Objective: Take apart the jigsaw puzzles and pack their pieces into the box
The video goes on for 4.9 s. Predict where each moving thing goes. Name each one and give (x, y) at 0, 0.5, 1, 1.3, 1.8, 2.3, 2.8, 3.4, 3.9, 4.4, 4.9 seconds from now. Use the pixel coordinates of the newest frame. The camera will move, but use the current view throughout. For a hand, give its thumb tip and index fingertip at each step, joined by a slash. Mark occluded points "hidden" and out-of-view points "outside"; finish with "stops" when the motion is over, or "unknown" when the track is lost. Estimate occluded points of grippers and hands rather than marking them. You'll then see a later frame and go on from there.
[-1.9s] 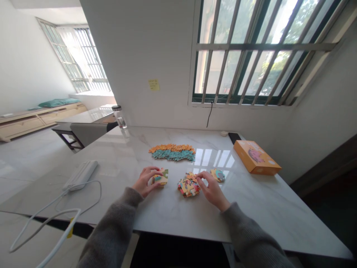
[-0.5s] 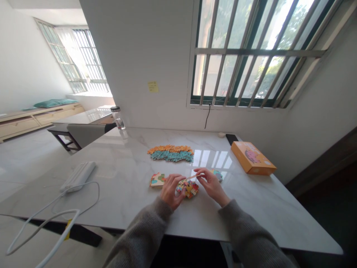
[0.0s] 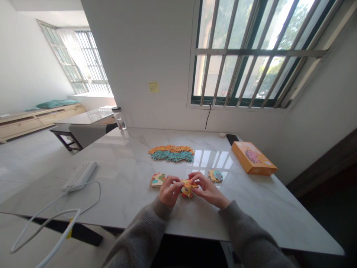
orange patterned puzzle piece: (188, 185) (189, 185) (214, 175) (213, 174) (216, 175) (216, 175) (216, 175) (216, 175) hidden hidden hidden
yellow puzzle piece with red and dark spots: (189, 188) (189, 188) (189, 188) (189, 188) (187, 190) (188, 188) (192, 183) (190, 187) (214, 175) stops
left hand: (181, 185)/(185, 185) (181, 186)/(186, 184) (185, 191)/(188, 184) (187, 195)/(187, 183) (182, 195)/(187, 184) (181, 194)/(187, 186) (183, 187)/(185, 182) (189, 193)/(189, 183) (185, 191)/(189, 184) (186, 193)/(189, 185) (188, 196)/(190, 187)
right hand: (192, 189)/(192, 185) (194, 190)/(195, 184) (219, 179)/(216, 173) (213, 178)/(210, 174) (194, 190)/(189, 186) (196, 187)/(190, 180) (195, 182)/(197, 181) (194, 192)/(192, 182) (219, 177)/(218, 172) (201, 195)/(196, 191) (197, 196)/(194, 188)

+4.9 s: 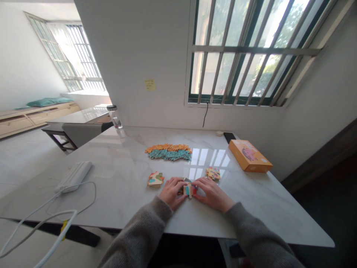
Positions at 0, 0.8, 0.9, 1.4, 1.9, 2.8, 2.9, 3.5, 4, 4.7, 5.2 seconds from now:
cream puzzle piece with teal stripe and red edge: (190, 190) (189, 187) (190, 186) (187, 189) (178, 183) (155, 180) (155, 179) (157, 181) (156, 178) stops
orange, grey and green puzzle piece: hidden hidden hidden hidden (189, 188) (188, 185) (188, 185) (188, 185) (185, 179) (184, 183) (187, 190)
left hand: (186, 195)/(188, 185) (187, 191)/(183, 189) (187, 191)/(183, 189) (187, 194)/(187, 185) (172, 191)/(177, 179) (148, 185)/(152, 178) (149, 185)/(152, 178) (160, 189)/(163, 182) (183, 189)/(182, 181) (186, 193)/(184, 184) (181, 199)/(189, 190)
right hand: (195, 195)/(191, 187) (196, 192)/(192, 182) (196, 188)/(194, 178) (191, 182)/(189, 171) (196, 182)/(193, 171) (191, 191)/(188, 178) (191, 191)/(188, 178) (188, 194)/(185, 177) (190, 185)/(191, 169) (191, 184)/(190, 170) (192, 184)/(188, 174)

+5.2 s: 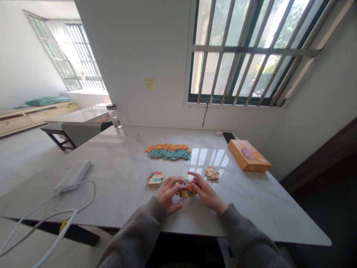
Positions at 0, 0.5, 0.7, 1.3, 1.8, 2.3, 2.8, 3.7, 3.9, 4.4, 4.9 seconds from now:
orange, grey and green puzzle piece: (187, 189) (157, 177) (157, 178) (155, 177) (155, 177) (155, 177) (155, 177) hidden hidden hidden hidden
teal and yellow puzzle piece: hidden (189, 186) (189, 186) (188, 188) (186, 186) (190, 185) (185, 184) (154, 176) stops
left hand: (181, 198)/(188, 189) (150, 181)/(154, 175) (150, 183)/(154, 176) (179, 196)/(185, 186) (181, 193)/(181, 185) (182, 197)/(186, 190) (183, 195)/(181, 187) (152, 181)/(154, 177) (152, 182)/(154, 178) (167, 189)/(171, 180) (180, 188)/(182, 181)
right hand: (191, 184)/(188, 173) (193, 184)/(188, 178) (191, 191)/(188, 180) (190, 195)/(185, 179) (189, 193)/(187, 175) (192, 180)/(192, 169) (189, 184)/(188, 174) (189, 188)/(184, 182) (187, 189)/(182, 183) (187, 190)/(182, 181) (189, 183)/(187, 179)

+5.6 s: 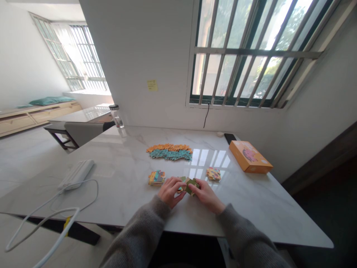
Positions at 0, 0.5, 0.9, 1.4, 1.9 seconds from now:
olive green and cream puzzle piece: (190, 185) (181, 184) (157, 176) stops
left hand: (184, 190)/(187, 185) (172, 190)/(178, 181) (149, 181)/(153, 174) (168, 190)/(173, 183) (178, 190)/(180, 180)
right hand: (188, 184)/(188, 188) (190, 183)/(186, 181) (189, 189)/(184, 183) (186, 191)/(186, 185) (188, 190)/(188, 177)

